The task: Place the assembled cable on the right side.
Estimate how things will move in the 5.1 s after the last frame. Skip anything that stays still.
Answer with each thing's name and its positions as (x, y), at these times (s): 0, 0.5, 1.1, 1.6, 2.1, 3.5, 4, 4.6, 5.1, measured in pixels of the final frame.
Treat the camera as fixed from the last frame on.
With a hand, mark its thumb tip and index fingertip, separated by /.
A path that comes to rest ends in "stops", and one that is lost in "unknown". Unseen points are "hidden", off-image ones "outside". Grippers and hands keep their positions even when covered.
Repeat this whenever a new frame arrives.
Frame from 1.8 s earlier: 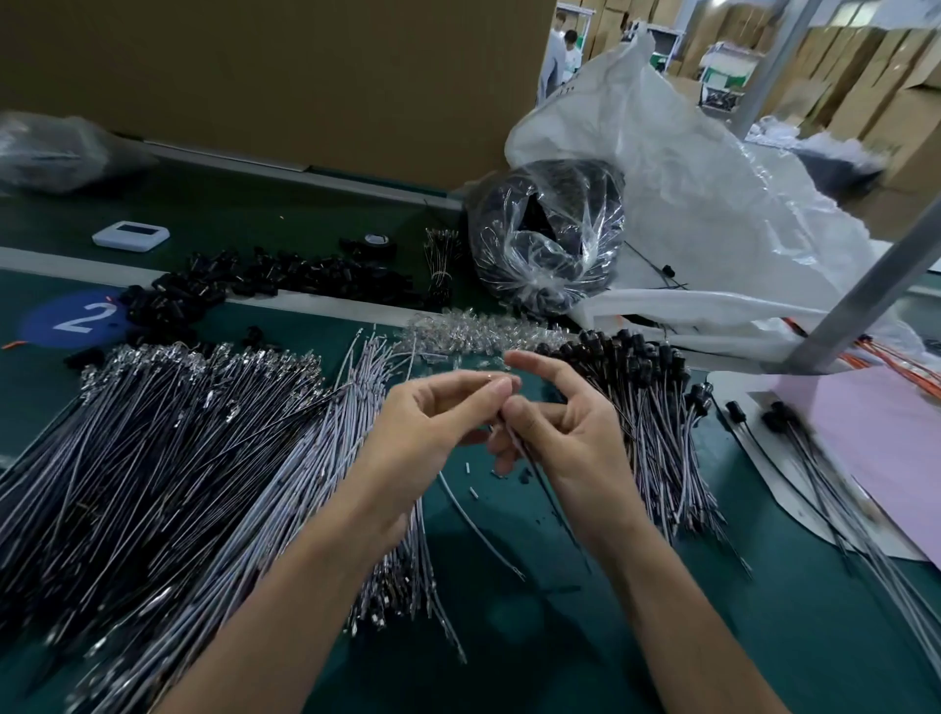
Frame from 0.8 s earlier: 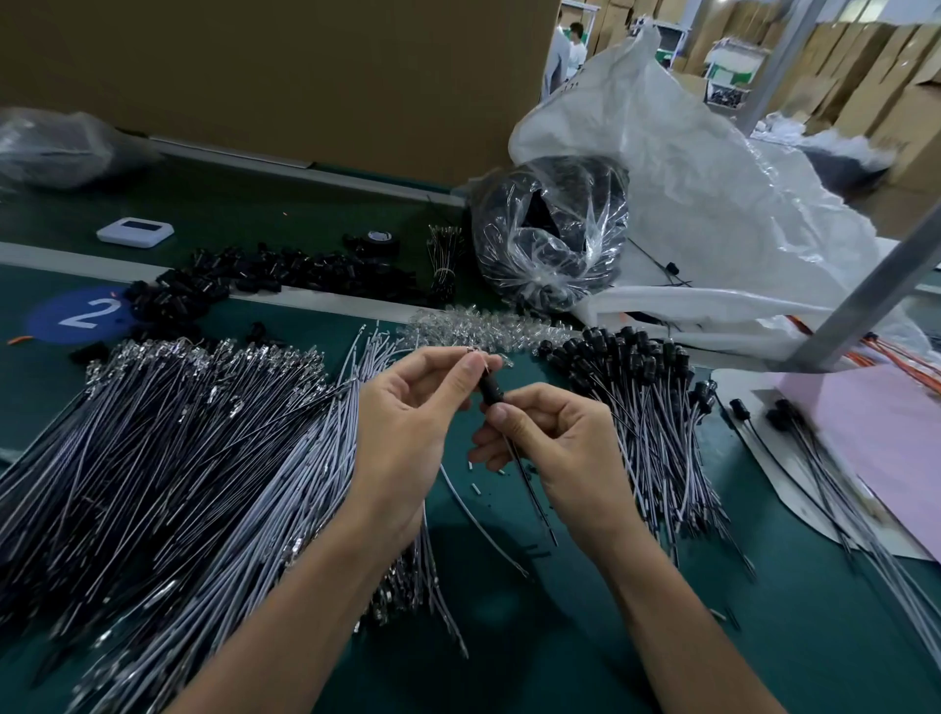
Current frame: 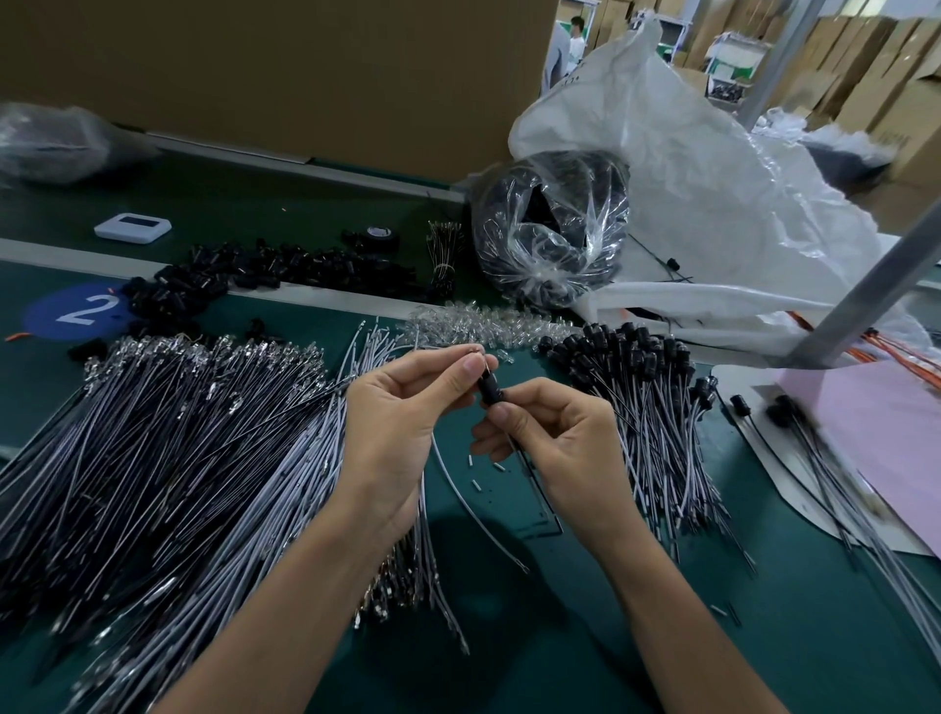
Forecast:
two-wire cable with black socket: (513, 442) (507, 434) (520, 427) (494, 401) (437, 415) (462, 426) (483, 417) (495, 435) (486, 420)
small clear bulb: hidden hidden hidden hidden hidden (530, 380) (516, 400) (530, 419) (540, 392)
left hand: (485, 367)/(487, 352) (489, 363)/(488, 358) (523, 398)/(510, 366) (500, 373)/(509, 358) (431, 344)/(434, 331) (498, 413)/(496, 392) (501, 429)/(512, 397) (517, 442)/(524, 421) (506, 427)/(520, 408)
right hand: (490, 407)/(486, 409) (485, 405)/(486, 402) (503, 395)/(488, 399) (483, 402)/(472, 410) (491, 395)/(473, 440) (533, 374)/(536, 366) (512, 391)/(517, 399) (526, 403)/(530, 417) (547, 384)/(547, 384)

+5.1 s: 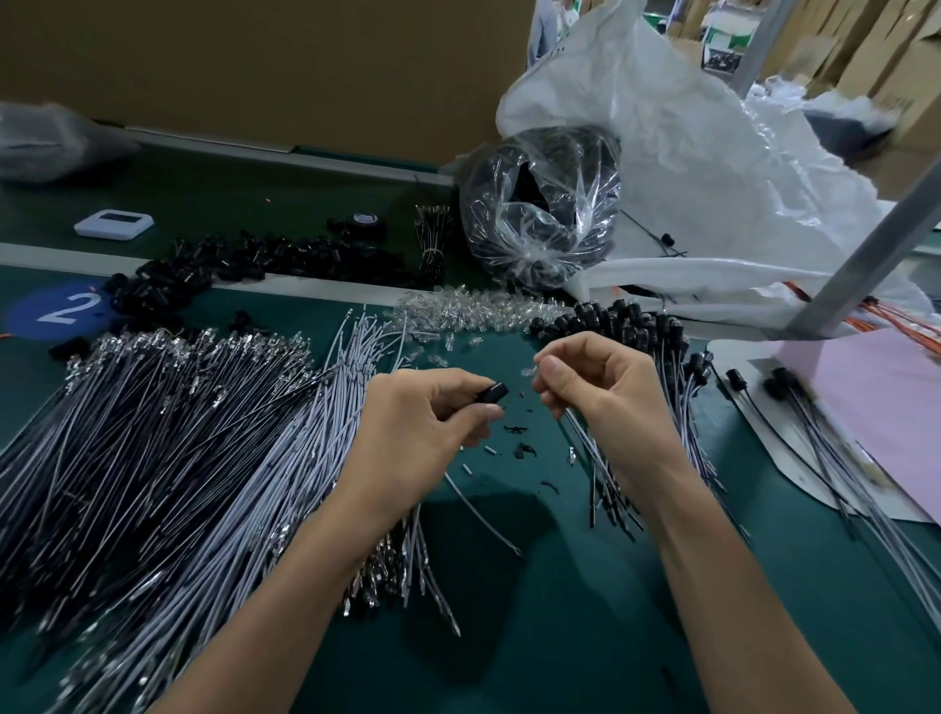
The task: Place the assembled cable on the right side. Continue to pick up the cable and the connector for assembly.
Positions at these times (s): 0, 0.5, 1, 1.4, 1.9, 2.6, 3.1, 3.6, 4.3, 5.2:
two-wire cable with black socket: (473, 403) (485, 408) (489, 414) (514, 421) (651, 372) hidden hidden hidden hidden hidden
small clear bulb: (528, 372) (518, 390) (521, 399) hidden hidden hidden hidden hidden hidden hidden
handful of black socket connectors: (351, 261) (351, 261) (351, 261) (351, 261) (351, 261) (351, 261) (351, 261) (384, 262) (395, 266) (422, 284)
left hand: (495, 410)/(506, 389) (507, 420)/(517, 396) (509, 424)/(526, 403) (527, 437)/(539, 408) (568, 390)/(563, 367) (376, 250)/(340, 233) (349, 243)/(321, 249) (418, 263)/(412, 245) (427, 262)/(417, 264) (465, 255)/(435, 276)
right hand: (535, 364)/(534, 365) (517, 395)/(507, 382) (518, 404)/(521, 401) (536, 421)/(532, 407) (666, 317)/(642, 325) (572, 353)/(566, 354) (562, 350)/(549, 357) (548, 365)/(539, 374) (533, 374)/(528, 385) (565, 359)/(549, 367)

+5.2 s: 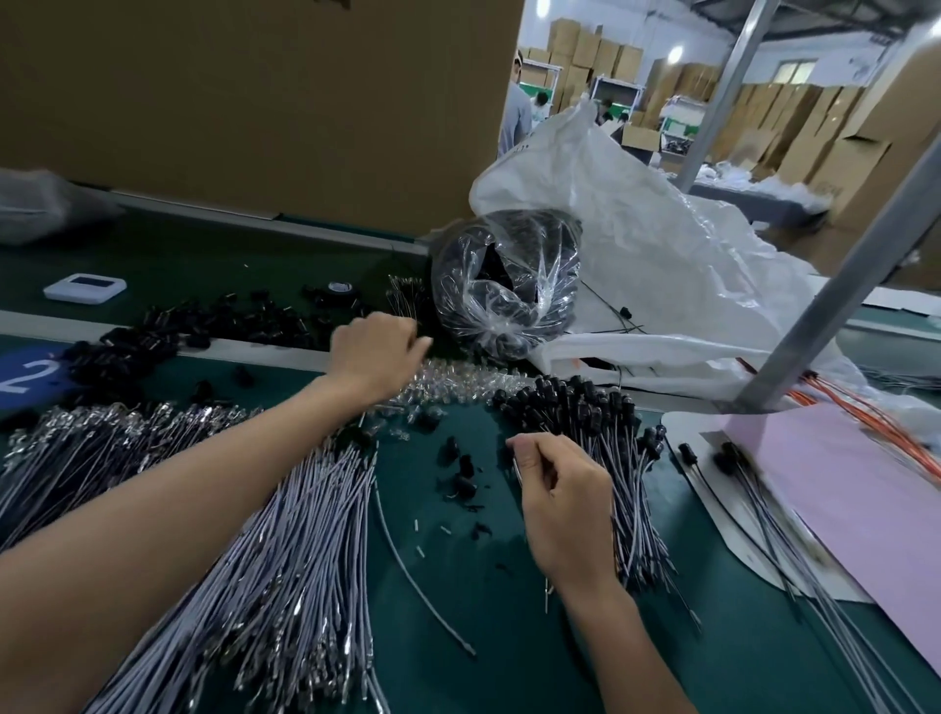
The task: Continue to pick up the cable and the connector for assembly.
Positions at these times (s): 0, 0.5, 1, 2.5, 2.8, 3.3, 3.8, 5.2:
handful of black socket connectors: (385, 361) (433, 457) stops
left hand: (430, 330)/(402, 349) (398, 324)/(389, 318) (432, 333)/(416, 331) (435, 352)/(418, 355) (433, 314)/(408, 347) (455, 319)/(416, 345) (365, 330)/(325, 322) (514, 414)/(471, 428)
right hand: (520, 439)/(505, 445) (511, 438)/(494, 445) (498, 445)/(479, 455) (518, 438)/(495, 446) (519, 439)/(497, 445) (521, 441)/(501, 443) (519, 434)/(498, 445) (519, 438)/(505, 461)

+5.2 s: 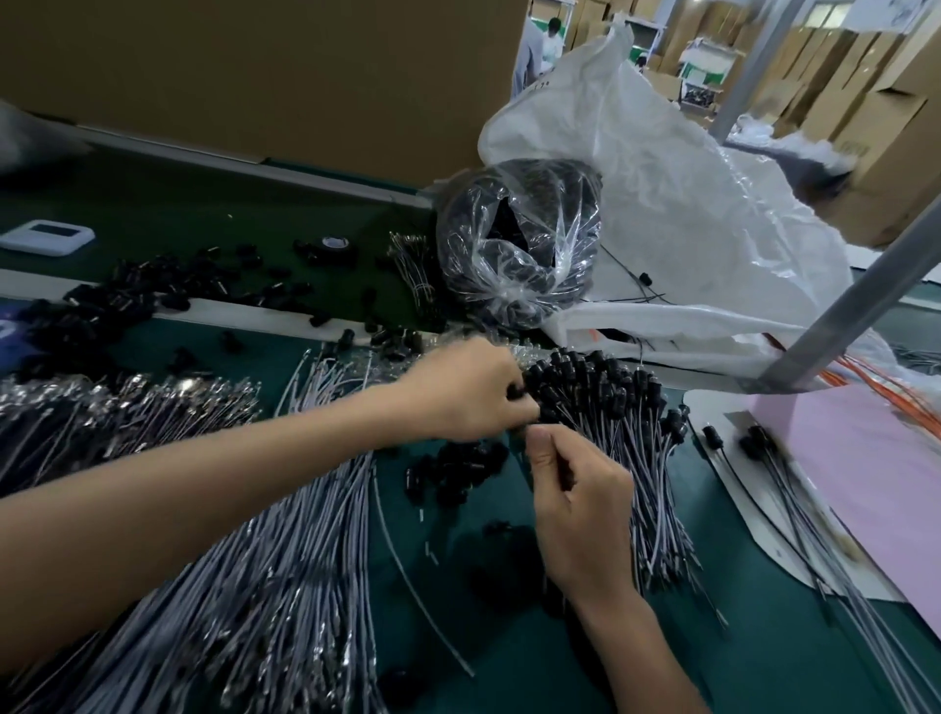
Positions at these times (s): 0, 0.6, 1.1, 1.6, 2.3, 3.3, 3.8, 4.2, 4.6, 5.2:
gray wire with metal terminal: (404, 579) (404, 579) (406, 511) (419, 485) (445, 468) (492, 476) (478, 471) (472, 455) (445, 474) (527, 428)
black wire with metal terminal: hidden hidden hidden hidden hidden (478, 539) (487, 534) (469, 452) (442, 471) (513, 420)
left hand: (528, 396)/(481, 410) (344, 421)/(351, 420) (221, 633)/(150, 525) outside (250, 504)/(255, 466) (436, 519)/(474, 517) (452, 531)/(492, 519) (460, 442)/(448, 413) (414, 435)/(417, 414) (407, 387)/(412, 334)
right hand: (537, 427)/(520, 451) (410, 513)/(420, 507) (411, 507)/(423, 521) (420, 483)/(423, 496) (450, 469)/(437, 434) (483, 440)/(468, 451) (468, 451)/(453, 460) (466, 443)/(452, 467) (443, 466)/(436, 479) (517, 425)/(517, 425)

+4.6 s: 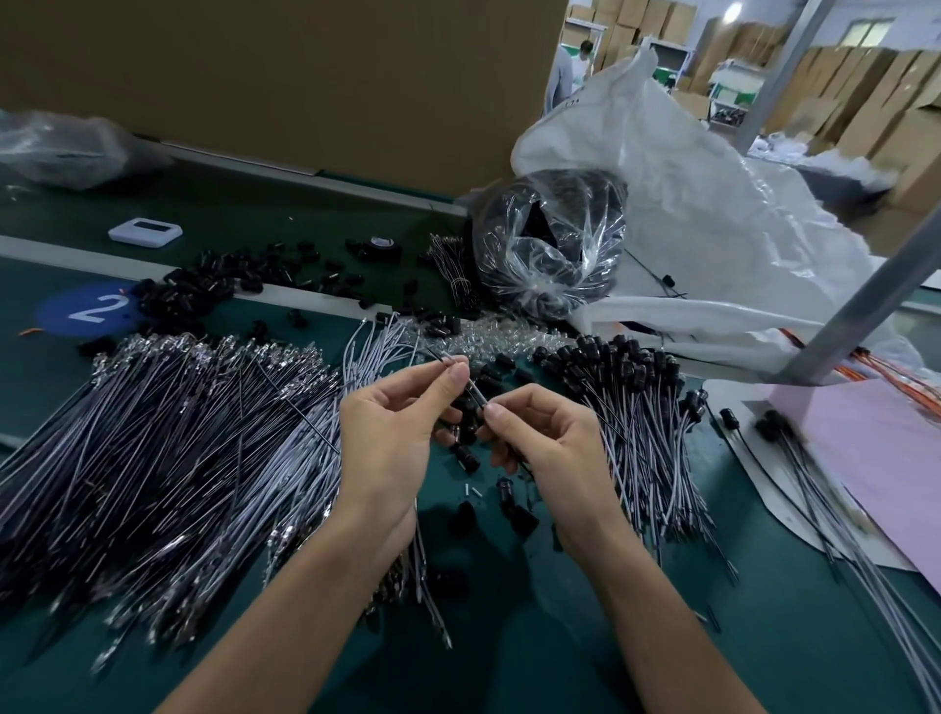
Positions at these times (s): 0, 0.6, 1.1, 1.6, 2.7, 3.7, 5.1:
gray wire with metal terminal: (490, 409) (558, 384) (565, 379) (549, 379) (544, 378) (519, 393) (525, 395)
black wire with metal terminal: (487, 409) (546, 378) (554, 374) (531, 378) (527, 379) (511, 392) (522, 397)
black socket connector: hidden hidden hidden (476, 340) (476, 347) (458, 349) (519, 387)
left hand: (467, 372)/(467, 360) (453, 353)/(457, 309) (480, 363)/(488, 364) (468, 332)/(489, 329) (466, 346)/(480, 332) (451, 351)/(446, 332) (512, 377)/(516, 364)
right hand: (486, 409)/(481, 419) (549, 383)/(549, 382) (559, 380)/(558, 380) (541, 383)/(538, 386) (539, 383)/(539, 381) (521, 397)/(516, 394) (516, 399)/(528, 374)

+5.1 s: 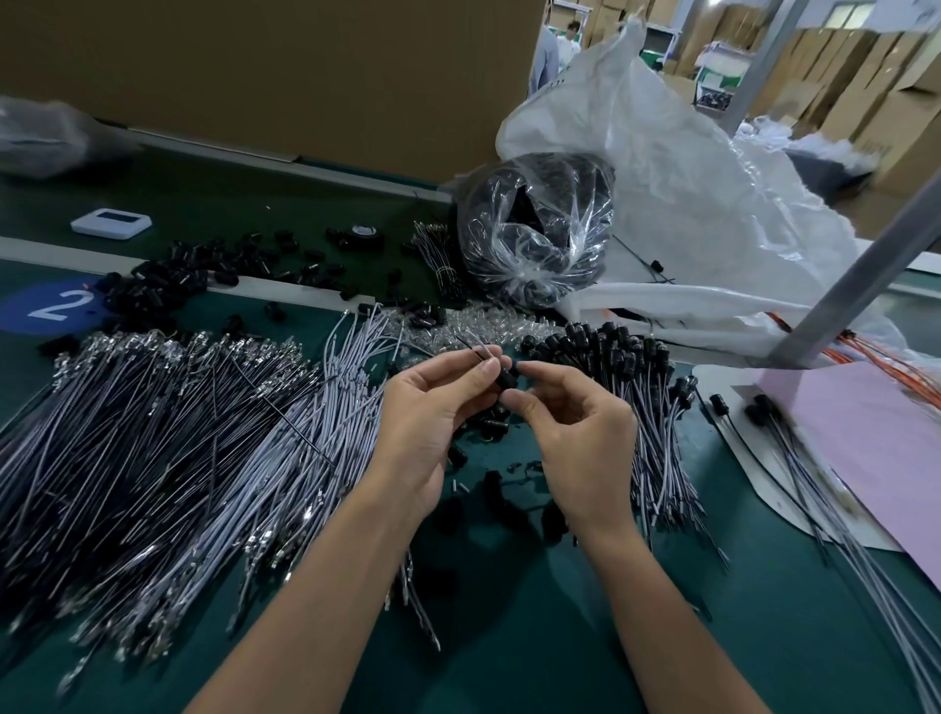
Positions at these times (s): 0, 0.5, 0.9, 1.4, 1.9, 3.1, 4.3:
gray wire with metal terminal: (512, 387) (453, 354) (615, 440) (521, 463) (513, 447) stops
black wire with metal terminal: (509, 389) (452, 357) (618, 440) (524, 463) (516, 447) stops
black socket connector: (506, 378) (507, 376) (605, 347) (515, 389) (492, 390) (496, 372) (496, 377)
left hand: (498, 369)/(502, 354) (387, 327)/(384, 316) (394, 310)/(421, 311) (526, 383)/(526, 362) (505, 359)/(501, 342) (488, 350)/(487, 335) (498, 357)/(502, 346)
right hand: (503, 391)/(515, 365) (505, 388)/(514, 378) (609, 351)/(581, 342) (499, 395)/(519, 356) (488, 404)/(486, 403) (496, 398)/(490, 391) (495, 394)/(492, 386)

